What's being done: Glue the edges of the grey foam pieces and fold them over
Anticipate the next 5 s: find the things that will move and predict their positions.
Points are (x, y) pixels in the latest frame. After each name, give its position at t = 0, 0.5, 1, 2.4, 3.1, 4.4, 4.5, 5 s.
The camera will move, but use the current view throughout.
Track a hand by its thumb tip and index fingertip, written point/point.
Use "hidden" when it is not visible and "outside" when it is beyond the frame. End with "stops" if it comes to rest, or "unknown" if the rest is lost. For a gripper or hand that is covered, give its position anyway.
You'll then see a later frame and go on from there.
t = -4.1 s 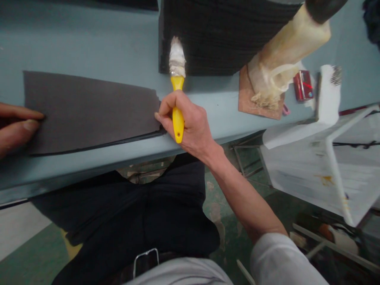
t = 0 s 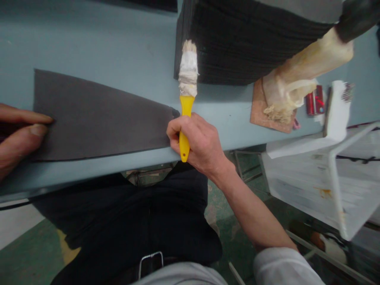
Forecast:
yellow-handled glue brush: (187, 101) (190, 114) (186, 120) (187, 125) (184, 122) (150, 118) (150, 118) (146, 113)
tapered grey foam piece: (102, 121) (111, 125) (107, 127) (101, 129) (101, 125) (95, 124) stops
right hand: (176, 134)/(169, 140) (174, 133)/(168, 140) (168, 132)/(163, 137) (167, 136)/(167, 143) (169, 132)/(166, 140) (139, 130)/(128, 129) (140, 130)/(128, 129) (134, 129)/(124, 127)

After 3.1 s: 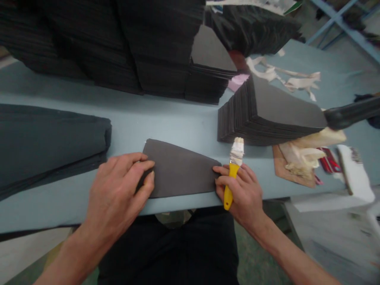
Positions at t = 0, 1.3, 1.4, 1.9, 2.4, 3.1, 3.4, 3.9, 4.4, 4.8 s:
yellow-handled glue brush: (233, 173) (207, 167) (207, 167) (204, 163) (202, 162) (201, 162) (200, 163) (213, 172) (260, 158) (256, 156)
left hand: (150, 173)/(154, 164) (185, 174)/(178, 147) (182, 173)/(169, 144) (176, 167)/(163, 142) (173, 166)/(161, 142) (185, 177)/(184, 153) (179, 184)/(183, 170) (180, 181)/(185, 161) (186, 177)/(186, 154) (187, 176)/(185, 152)
right hand: (218, 179)/(217, 184) (197, 175)/(191, 173) (198, 174)/(190, 173) (194, 173)/(187, 171) (191, 174)/(186, 169) (193, 174)/(187, 167) (193, 173)/(187, 165) (202, 182)/(198, 177) (232, 163)/(236, 160) (236, 162)/(234, 158)

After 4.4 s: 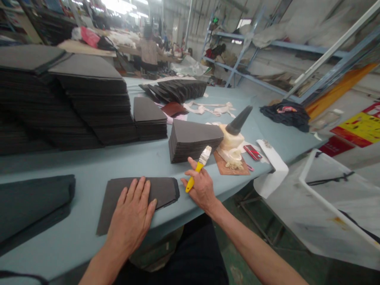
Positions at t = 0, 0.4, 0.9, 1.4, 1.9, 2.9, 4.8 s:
yellow-handled glue brush: (198, 168) (198, 167) (195, 168) (197, 170) (196, 171) (197, 172) (228, 148)
right hand: (183, 178)/(184, 175) (187, 176)/(184, 173) (186, 176)/(183, 174) (187, 178)/(183, 175) (186, 178)/(183, 176) (187, 178)/(184, 177) (243, 140)/(227, 147)

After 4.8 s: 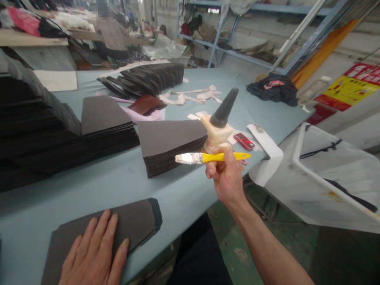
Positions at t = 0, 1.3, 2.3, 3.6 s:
yellow-handled glue brush: (212, 158) (193, 155) (178, 164) (185, 167)
right hand: (229, 145)/(211, 153) (193, 148)/(191, 154) (174, 163)/(174, 163) (175, 164)/(173, 170)

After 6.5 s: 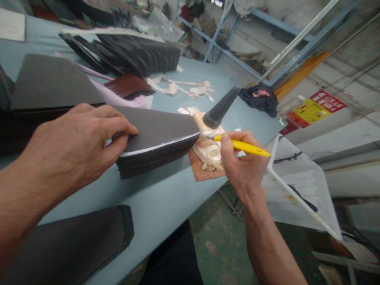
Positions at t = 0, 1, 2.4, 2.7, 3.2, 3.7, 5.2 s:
yellow-handled glue brush: (234, 143) (242, 137) (144, 93) (136, 94) (131, 94) (132, 89) (157, 92)
right hand: (224, 138)/(221, 142) (230, 128)/(227, 133) (123, 82)/(133, 95) (114, 85)/(122, 94) (112, 86)/(117, 97) (111, 81)/(117, 93) (141, 86)/(145, 99)

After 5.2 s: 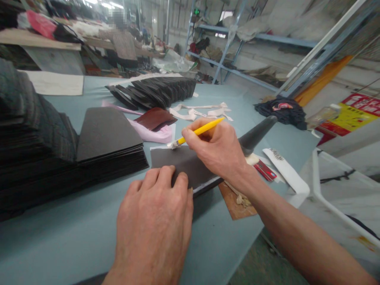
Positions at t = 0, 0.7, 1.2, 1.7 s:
yellow-handled glue brush: (196, 132) (222, 131) (243, 134) (259, 134)
left hand: (178, 187)/(182, 185) (183, 190)/(181, 182) (181, 187)/(178, 180) (185, 188)/(178, 179)
right hand: (182, 129)/(184, 139) (211, 130)/(213, 140) (231, 133)/(229, 140) (247, 133)/(244, 139)

